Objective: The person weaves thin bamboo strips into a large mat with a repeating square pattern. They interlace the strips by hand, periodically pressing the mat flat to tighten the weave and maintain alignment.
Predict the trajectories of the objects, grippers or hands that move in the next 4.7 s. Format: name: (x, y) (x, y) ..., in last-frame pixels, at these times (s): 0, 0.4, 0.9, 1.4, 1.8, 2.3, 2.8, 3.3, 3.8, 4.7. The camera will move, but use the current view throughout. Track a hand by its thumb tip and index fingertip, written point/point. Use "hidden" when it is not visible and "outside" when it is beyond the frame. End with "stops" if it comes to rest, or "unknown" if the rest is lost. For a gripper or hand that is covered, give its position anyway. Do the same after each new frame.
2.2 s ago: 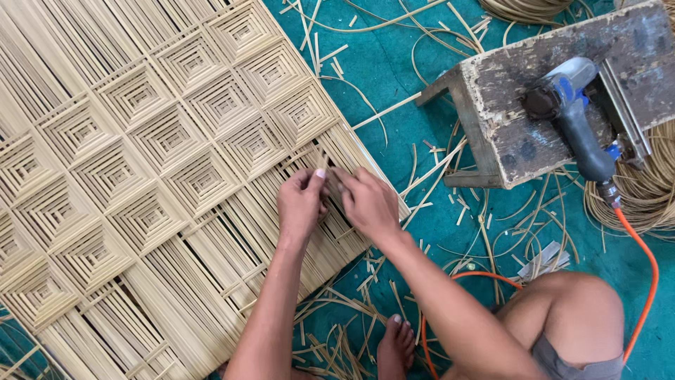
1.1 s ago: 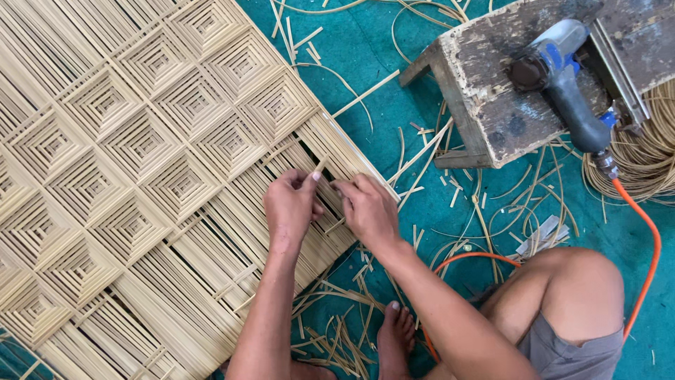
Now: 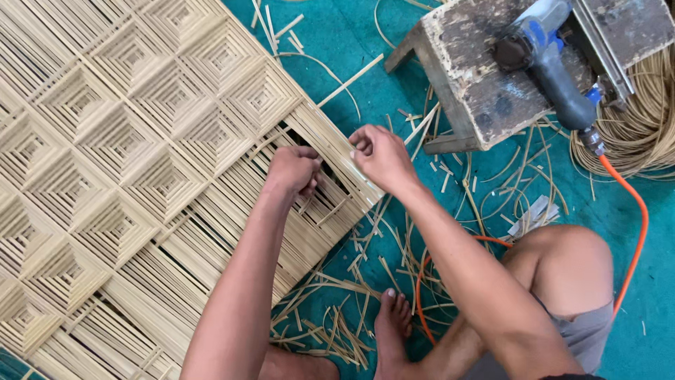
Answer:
thin bamboo weaving strip: (322, 166) (323, 168) (324, 163) (328, 165) (323, 147) (223, 277) (235, 270) (230, 268) stops
left hand: (319, 166)/(320, 157) (319, 166)/(321, 161) (320, 160)/(325, 159) (322, 152)/(307, 139) (325, 155)/(317, 140) (87, 332)/(99, 301) outside outside/(125, 373) (244, 310)/(220, 290) outside/(107, 377)
right hand: (357, 155)/(353, 143) (349, 159)/(348, 149) (348, 151)/(346, 151) (359, 151)/(349, 151) (346, 131)/(340, 118) (416, 86)/(420, 77) (370, 139)/(370, 130) (342, 159)/(324, 140) (325, 228)/(299, 223) (367, 165)/(360, 159)

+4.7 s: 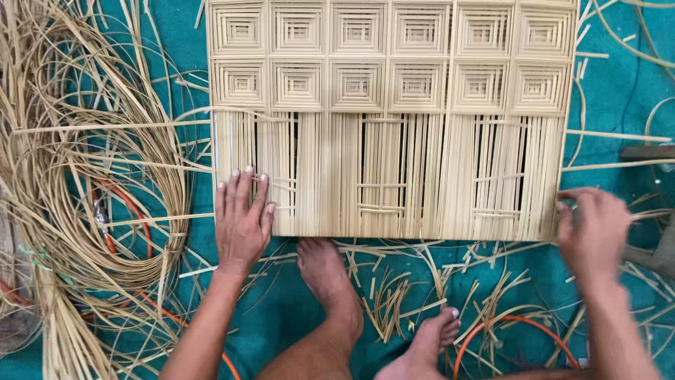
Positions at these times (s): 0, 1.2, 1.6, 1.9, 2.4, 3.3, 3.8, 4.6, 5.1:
thin bamboo weaving strip: (382, 186) (384, 130) (382, 116) (389, 115) (396, 112) (399, 113) (390, 114) (379, 114) (389, 110)
left hand: (273, 205)/(266, 175) (279, 164)/(268, 140) (296, 148)/(278, 119) (387, 182)/(388, 151) (410, 157)/(407, 128) (411, 182)/(417, 157) (504, 182)/(515, 139) (251, 160)/(227, 133) (210, 118)/(208, 117)
right hand: (561, 206)/(562, 197) (374, 167)/(368, 150) (376, 149)/(373, 121) (471, 188)/(486, 167) (505, 147)/(521, 123) (566, 141)/(569, 129) (569, 115)/(579, 113) (557, 134)/(613, 117) (274, 130)/(258, 115)

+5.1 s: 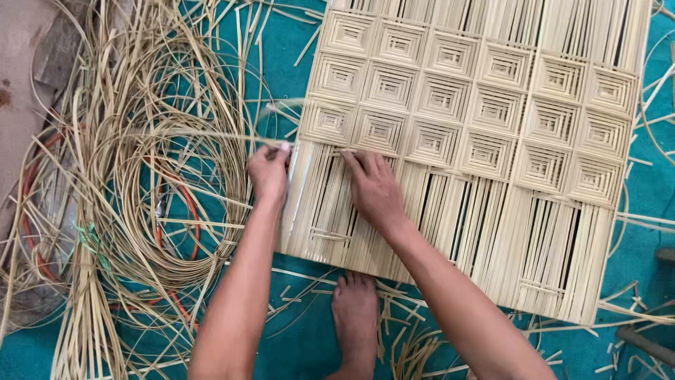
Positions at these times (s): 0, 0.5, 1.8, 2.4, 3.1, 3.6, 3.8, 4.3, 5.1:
coiled bundle of bamboo strips: (169, 174) (161, 189) (168, 188) (171, 184) (167, 178) (163, 186) (150, 178) (163, 182) (163, 182)
thin bamboo weaving strip: hidden hidden (261, 210) (258, 209) (257, 214) (278, 222) (352, 205) (368, 176) (329, 201)
left hand: (288, 147)/(285, 145) (257, 213)/(223, 200) (254, 217)/(249, 202) (255, 221)/(241, 198) (249, 206)/(238, 193) (223, 204)/(215, 197) (203, 215)/(191, 207) (332, 149)/(329, 142) (295, 209)/(299, 211)
right hand: (353, 172)/(343, 156) (328, 222)/(313, 203) (261, 198)/(263, 191) (260, 200)/(263, 198) (258, 204)/(263, 201) (302, 180)/(304, 182) (467, 122)/(468, 127) (413, 196)/(407, 184) (376, 199)/(370, 199)

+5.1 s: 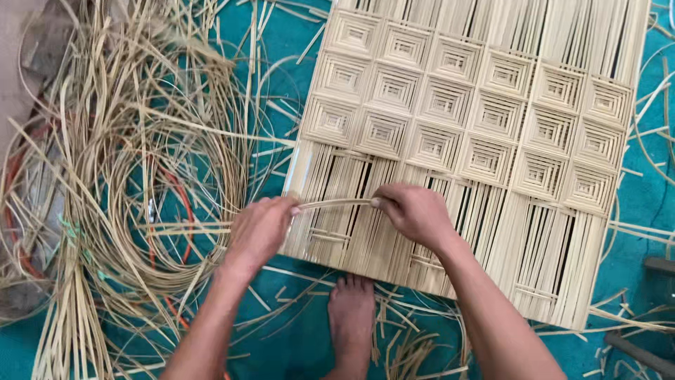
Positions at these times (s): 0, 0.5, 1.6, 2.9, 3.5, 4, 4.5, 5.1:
thin bamboo weaving strip: (332, 203) (327, 216) (282, 199) (282, 185) (286, 181) (288, 184) (287, 185) (296, 187)
left hand: (296, 210)/(300, 212) (327, 216)/(332, 221) (268, 194)/(277, 194) (275, 191)/(278, 196) (279, 182)/(278, 187) (282, 190)/(279, 190) (277, 186)/(283, 181) (282, 186)/(285, 186)
right hand: (381, 201)/(374, 202) (340, 216)/(334, 217) (296, 200)/(291, 181) (319, 189)/(312, 182) (318, 189)/(311, 182) (317, 190)/(310, 183) (308, 191)/(308, 182) (315, 191)/(312, 177)

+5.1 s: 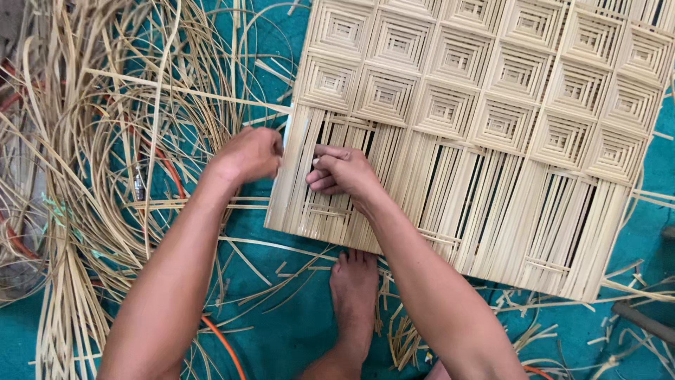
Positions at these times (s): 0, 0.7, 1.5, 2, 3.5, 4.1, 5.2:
thin bamboo weaving strip: (295, 160) (293, 164) (377, 195) (328, 161) (367, 160) (372, 168) (358, 170)
left hand: (280, 159)/(283, 159) (273, 165)/(275, 163) (369, 194)/(372, 191) (322, 168)/(325, 173) (360, 170)/(357, 175) (366, 173)/(371, 178) (286, 163)/(293, 128)
right hand: (316, 164)/(313, 148) (320, 172)/(311, 168) (394, 200)/(385, 196) (343, 164)/(348, 158) (374, 200)/(367, 181) (432, 186)/(434, 179) (433, 189)/(427, 187)

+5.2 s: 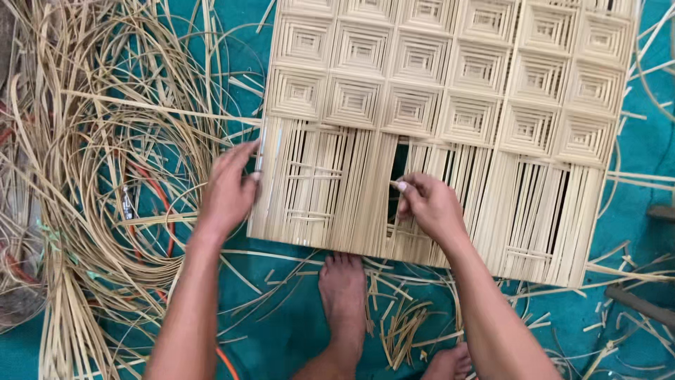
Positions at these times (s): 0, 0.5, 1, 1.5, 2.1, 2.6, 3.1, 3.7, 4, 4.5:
thin bamboo weaving strip: (327, 175) (354, 182) (366, 182) (424, 216) (468, 199) (447, 183) (403, 180) (413, 187) (440, 193) (477, 174)
left hand: (256, 175)/(260, 141) (189, 183)/(200, 187) (174, 189)/(182, 173) (357, 224)/(374, 187) (431, 197)/(437, 186) (427, 196)/(427, 198) (390, 186)/(391, 187) (404, 192)/(407, 192) (430, 200)/(423, 194) (473, 187)/(468, 188)
right hand: (400, 188)/(396, 186) (470, 194)/(465, 191) (499, 210)/(495, 203) (524, 220)/(511, 215) (527, 209)/(524, 201) (489, 195)/(486, 184) (426, 184)/(429, 184) (429, 186)/(424, 181) (461, 202)/(456, 195) (498, 190)/(496, 183)

